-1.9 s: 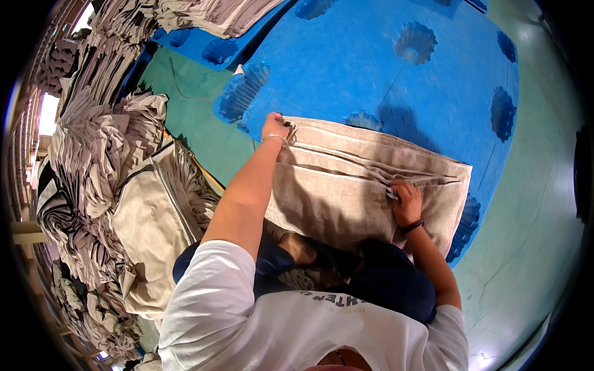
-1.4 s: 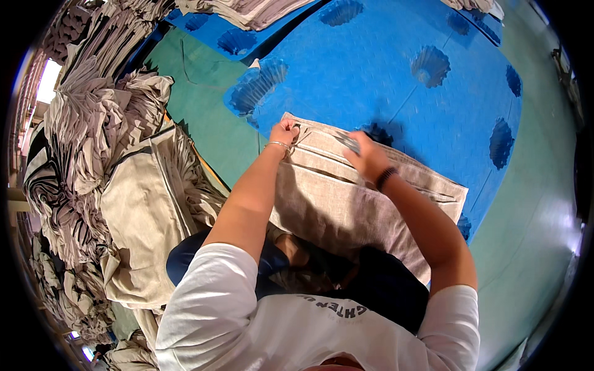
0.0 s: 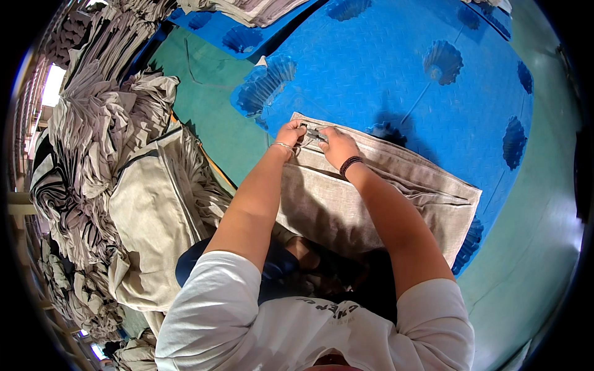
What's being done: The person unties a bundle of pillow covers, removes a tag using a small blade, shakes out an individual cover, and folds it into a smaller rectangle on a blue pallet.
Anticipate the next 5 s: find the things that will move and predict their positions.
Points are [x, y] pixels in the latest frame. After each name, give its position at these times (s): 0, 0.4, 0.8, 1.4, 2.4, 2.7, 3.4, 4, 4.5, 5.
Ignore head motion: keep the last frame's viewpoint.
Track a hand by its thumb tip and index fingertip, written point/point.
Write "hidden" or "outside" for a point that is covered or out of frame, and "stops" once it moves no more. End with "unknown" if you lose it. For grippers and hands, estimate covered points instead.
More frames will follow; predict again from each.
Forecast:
small metal thread snips: [316, 135] [323, 124] [312, 128] [310, 128] [350, 118] [365, 202] [352, 209] stops
left hand: [306, 128]/[307, 128] [304, 127]/[307, 126] [303, 130]/[307, 127] [303, 131]/[306, 126] [306, 132]/[310, 126] [303, 135]/[305, 122] [283, 132]/[278, 120] [292, 153]/[294, 153] [301, 142]/[294, 134] [299, 153]/[301, 150]
right hand: [322, 143]/[325, 133] [330, 133]/[331, 120] [319, 137]/[318, 125] [314, 137]/[314, 124] [346, 125]/[351, 115] [359, 207]/[358, 196] [357, 214]/[355, 206] stops

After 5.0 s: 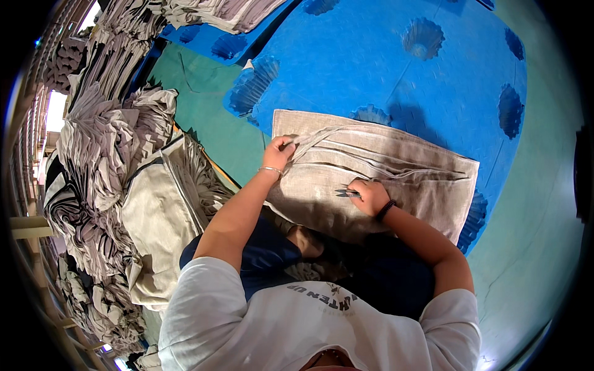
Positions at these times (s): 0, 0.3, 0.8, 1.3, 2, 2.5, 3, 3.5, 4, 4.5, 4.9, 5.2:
small metal thread snips: [348, 192] [349, 193] [348, 193] [348, 192] [350, 193] [347, 186] [313, 141] [313, 137] [305, 135] [303, 129] [310, 122] [311, 124]
left hand: [292, 145]/[294, 143] [293, 133]/[290, 129] [296, 134]/[296, 127] [299, 137]/[297, 135] [283, 132]/[282, 134] [294, 140]/[290, 136] [297, 139]/[296, 133] [295, 136]/[295, 133] [293, 136]/[293, 135] [297, 139]/[295, 131] [303, 140]/[305, 133] [293, 132]/[291, 129]
right hand: [353, 196]/[353, 190] [354, 197]/[352, 189] [354, 197]/[352, 189] [354, 197]/[352, 189] [354, 197]/[352, 189] [348, 192]/[348, 183] [319, 146]/[322, 137] [318, 143]/[321, 133] [312, 141]/[313, 131] [309, 134]/[312, 130] [309, 126]/[307, 129] [310, 126]/[307, 129]

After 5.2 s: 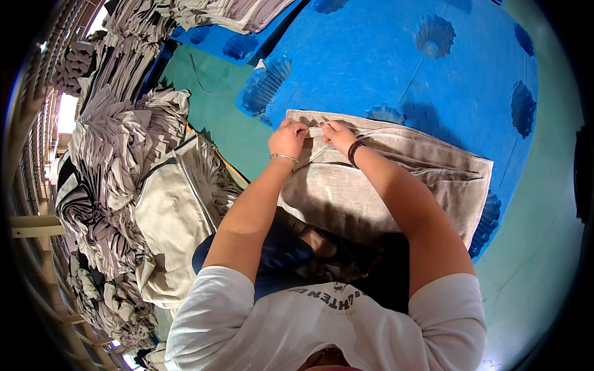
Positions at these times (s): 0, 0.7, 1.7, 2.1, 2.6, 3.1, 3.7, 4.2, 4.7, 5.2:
stack of beige pillow covers: [381, 180] [381, 182] [381, 183] [381, 183] [378, 182] [379, 183] [379, 183] [381, 191] [383, 182] [397, 151]
small metal thread snips: [324, 123] [308, 135] [302, 127] [309, 122] [386, 117] [432, 194] [469, 192] [486, 232] [487, 175] [529, 156]
left hand: [305, 131]/[303, 129] [292, 126]/[293, 131] [293, 124]/[294, 127] [288, 124]/[290, 126] [227, 170]/[223, 171] [332, 174]/[332, 169] [303, 172]/[302, 135] [279, 186]/[285, 179] [305, 134]/[297, 123] [304, 76]/[289, 56]
right hand: [322, 126]/[320, 128] [317, 141]/[314, 128] [314, 129]/[311, 125] [322, 126]/[318, 123] [386, 124]/[387, 110] [426, 192]/[424, 188] [468, 201]/[477, 183] [471, 233]/[475, 225] [474, 175]/[485, 174] [522, 154]/[529, 153]

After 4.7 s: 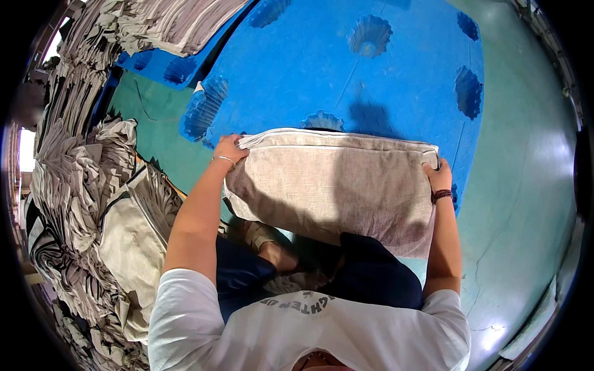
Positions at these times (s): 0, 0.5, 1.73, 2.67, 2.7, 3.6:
stack of beige pillow covers: [332, 187] [340, 155] [338, 145] [385, 147] [387, 148] [388, 156]
small metal thread snips: [438, 161] [479, 136] [341, 121] [459, 157] [462, 159] hidden
left hand: [249, 152]/[240, 141] [241, 94]/[226, 76] [237, 164]/[249, 162] [376, 225]/[397, 204] [375, 227]/[398, 206] [375, 226]/[370, 224]
right hand: [425, 164]/[436, 161] [472, 135]/[479, 133] [335, 118]/[332, 116] [460, 148]/[454, 136] [467, 151]/[460, 139] [429, 167]/[445, 161]

